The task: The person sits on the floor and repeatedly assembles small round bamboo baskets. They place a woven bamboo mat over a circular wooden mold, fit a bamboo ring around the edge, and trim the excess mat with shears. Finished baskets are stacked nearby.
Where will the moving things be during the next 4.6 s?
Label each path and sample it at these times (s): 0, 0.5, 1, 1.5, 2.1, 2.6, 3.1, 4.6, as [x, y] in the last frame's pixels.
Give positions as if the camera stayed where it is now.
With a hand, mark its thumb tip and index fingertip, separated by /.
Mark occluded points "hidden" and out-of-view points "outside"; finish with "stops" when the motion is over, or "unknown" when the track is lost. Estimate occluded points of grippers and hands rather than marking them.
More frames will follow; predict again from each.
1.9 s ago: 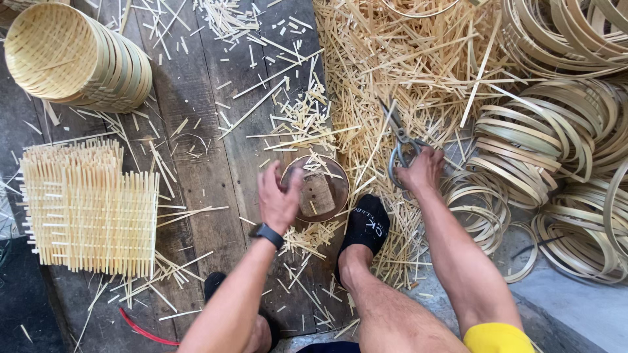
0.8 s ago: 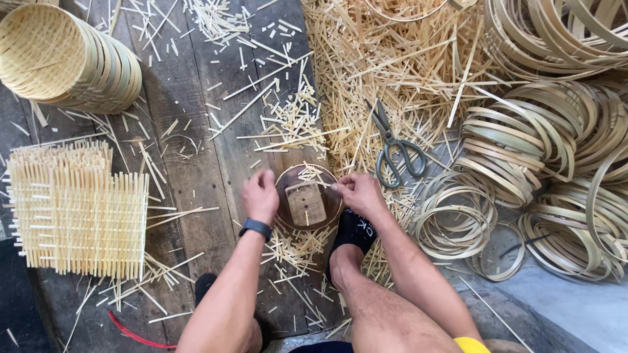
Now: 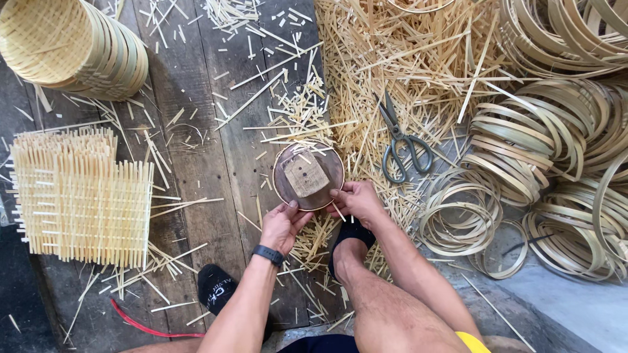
round wooden mold: [308, 176] [320, 187] [323, 191] [343, 193] [338, 195] [333, 195] [330, 199] hidden
small round bamboo basket: [308, 176] [302, 182] [295, 185] [277, 172] [179, 77] [22, 16] [22, 24] [47, 22]
woven bamboo mat: [86, 208] [86, 208] [86, 208] [86, 208] [86, 208] [86, 208] [86, 208] [271, 186]
left hand: [294, 201]/[299, 199] [288, 187]/[290, 181] [270, 161]/[276, 184] [271, 160]/[257, 151] [169, 127]/[185, 113] [44, 67]/[62, 56] [69, 75]/[49, 50] [292, 237]/[297, 212]
right hand: [331, 191]/[330, 194] [320, 217]/[341, 158] [340, 186]/[331, 175] [372, 189]/[344, 187] [373, 190]/[346, 186] [368, 189]/[345, 185] [365, 195]/[341, 191] [320, 182]/[322, 173]

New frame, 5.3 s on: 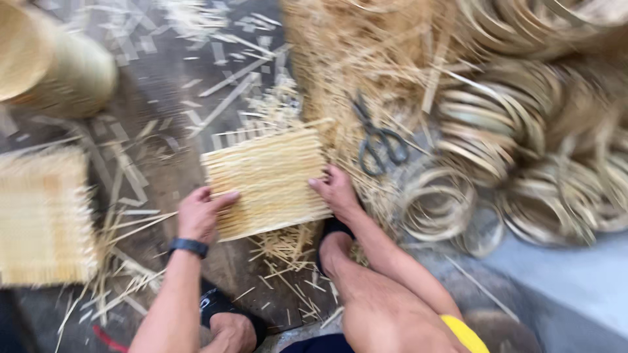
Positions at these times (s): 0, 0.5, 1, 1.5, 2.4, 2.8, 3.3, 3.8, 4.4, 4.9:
thin bamboo ring: hidden [485, 221] [499, 227] [473, 171] [281, 322] [251, 244] [269, 259] [272, 256] [282, 323] [287, 317]
left hand: [234, 196]/[225, 186] [212, 187]/[179, 176] [192, 178]/[164, 164] [433, 249]/[438, 212] [175, 223]/[223, 267] [145, 220]/[180, 224] [218, 209]/[217, 228] [196, 240]/[220, 232] [199, 222]/[229, 274] [200, 218]/[233, 270]
right hand: [308, 181]/[310, 170] [488, 215]/[494, 213] [498, 229]/[498, 228] [450, 251]/[446, 230] [229, 276]/[225, 262] [338, 191]/[309, 203] [306, 196]/[314, 227] [349, 194]/[331, 188] [243, 271]/[240, 268] [236, 265]/[235, 256]

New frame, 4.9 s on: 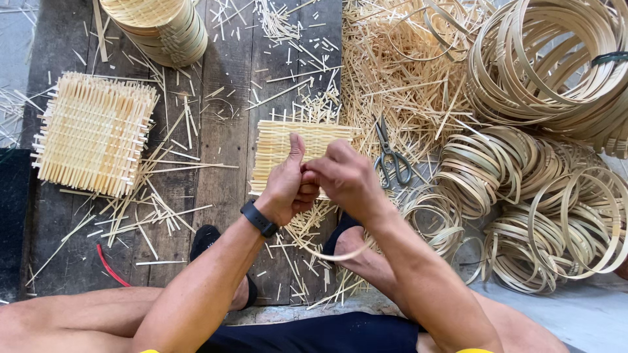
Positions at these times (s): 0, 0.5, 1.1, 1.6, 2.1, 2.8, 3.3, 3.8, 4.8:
woven bamboo mat: [289, 155] [289, 155] [289, 155] [289, 155] [289, 155] [289, 155] [289, 155] [324, 160] [308, 167]
thin bamboo ring: [329, 221] [314, 167] [312, 163] [308, 167] [308, 167] [309, 170] [308, 177] [317, 169] [309, 167]
left hand: [289, 134]/[298, 179] [278, 123]/[285, 137] [275, 122]/[271, 138] [276, 157]/[274, 157] [276, 161]/[274, 158] [278, 168]/[275, 164] [277, 176]/[274, 172] [308, 147]/[309, 143] [306, 143]/[307, 141]
right hand: [307, 169]/[310, 161] [368, 134]/[349, 149] [357, 129]/[358, 159] [338, 165]/[342, 162] [336, 165]/[339, 162] [337, 167]/[340, 163] [332, 173]/[340, 166] [297, 198]/[300, 157] [311, 158]/[314, 137]

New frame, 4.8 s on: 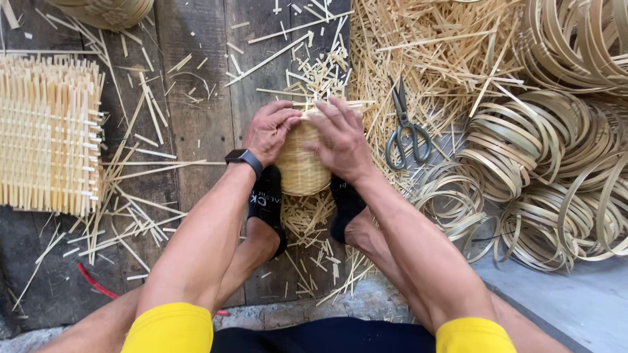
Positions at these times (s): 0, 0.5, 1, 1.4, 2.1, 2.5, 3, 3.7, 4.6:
metal shears: [403, 125] [403, 125] [403, 125] [405, 128] [403, 142] [363, 154] [364, 137] [356, 132] [354, 130]
round wooden mold: hidden hidden [314, 155] [294, 150] [307, 133] [310, 136] [318, 136] [322, 142] [326, 144]
woven bamboo mat: [300, 157] [300, 149] [315, 135] [300, 159] [306, 127] [313, 132] [319, 127] [323, 133] [324, 136]
thin bamboo ring: [302, 155] [298, 152] [305, 134] hidden hidden hidden hidden hidden hidden
left hand: [297, 121]/[299, 115] [293, 112]/[287, 114] [295, 146]/[287, 129] [295, 185]/[282, 160] [315, 161]/[300, 109] [323, 163]/[315, 120] [325, 164]/[322, 119] [315, 170]/[339, 134] [319, 164]/[326, 119]
right hand: [304, 145]/[307, 116] [311, 112]/[308, 125] [444, 125]/[452, 131] [399, 160]/[413, 144] [382, 162]/[383, 166] [351, 173]/[360, 181] [383, 147]/[391, 145] [375, 145]/[383, 139] [375, 142]/[385, 136]

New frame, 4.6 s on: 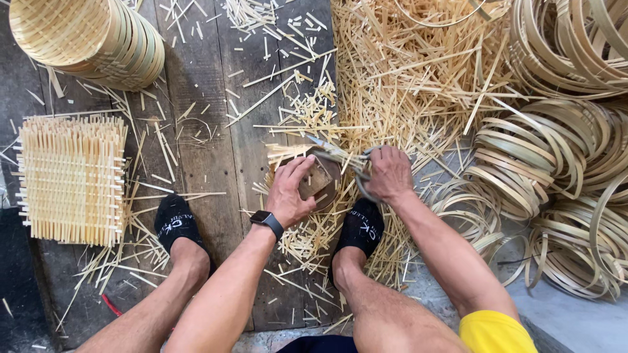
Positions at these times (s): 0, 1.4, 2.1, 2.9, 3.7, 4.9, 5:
metal shears: [348, 160] [352, 163] [360, 164] [359, 161] [394, 143] stops
round wooden mold: [315, 179] [313, 177] [308, 179] [308, 186] [314, 201] [313, 176] [312, 177]
woven bamboo mat: [304, 176] [307, 173] [303, 179] [305, 184] [315, 198] [314, 178] [313, 179]
left hand: [311, 199]/[312, 157] [325, 195]/[304, 159] [321, 196]/[292, 158] [305, 210]/[320, 172] [312, 166]/[307, 163] [305, 201]/[307, 201] [303, 202]/[305, 201]
right hand: [372, 170]/[381, 163] [368, 174]/[380, 158] [375, 171]/[385, 167] [369, 171]/[381, 170] [338, 185]/[342, 184] [334, 194]/[332, 199] [333, 194]/[331, 200]

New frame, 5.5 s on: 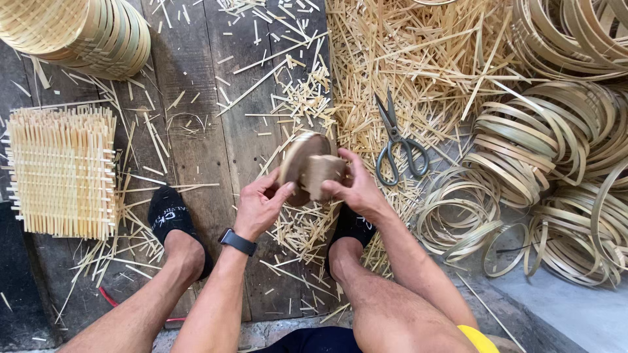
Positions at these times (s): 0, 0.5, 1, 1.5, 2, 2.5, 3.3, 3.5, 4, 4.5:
round wooden mold: [319, 173] [322, 182] [340, 177] [390, 160] [390, 161] [391, 159] [281, 168] stops
woven bamboo mat: [299, 167] [316, 161] [287, 168] [258, 169] outside outside stops
left hand: [288, 188]/[281, 172] [300, 169]/[301, 154] [256, 144]/[260, 167] [305, 170]/[283, 151] [80, 61]/[98, 53] [35, 48]/[51, 30] [237, 153]/[237, 146] [120, 171]/[68, 154] [72, 197]/[60, 189] [98, 209]/[88, 197]
right hand: [327, 185]/[344, 156] [321, 172]/[312, 169] [360, 178]/[342, 160] [382, 170]/[415, 141] [381, 170]/[416, 140] [382, 172]/[417, 140] [313, 172]/[308, 168] [330, 183]/[327, 186] [331, 188]/[326, 186] [331, 190]/[327, 187]

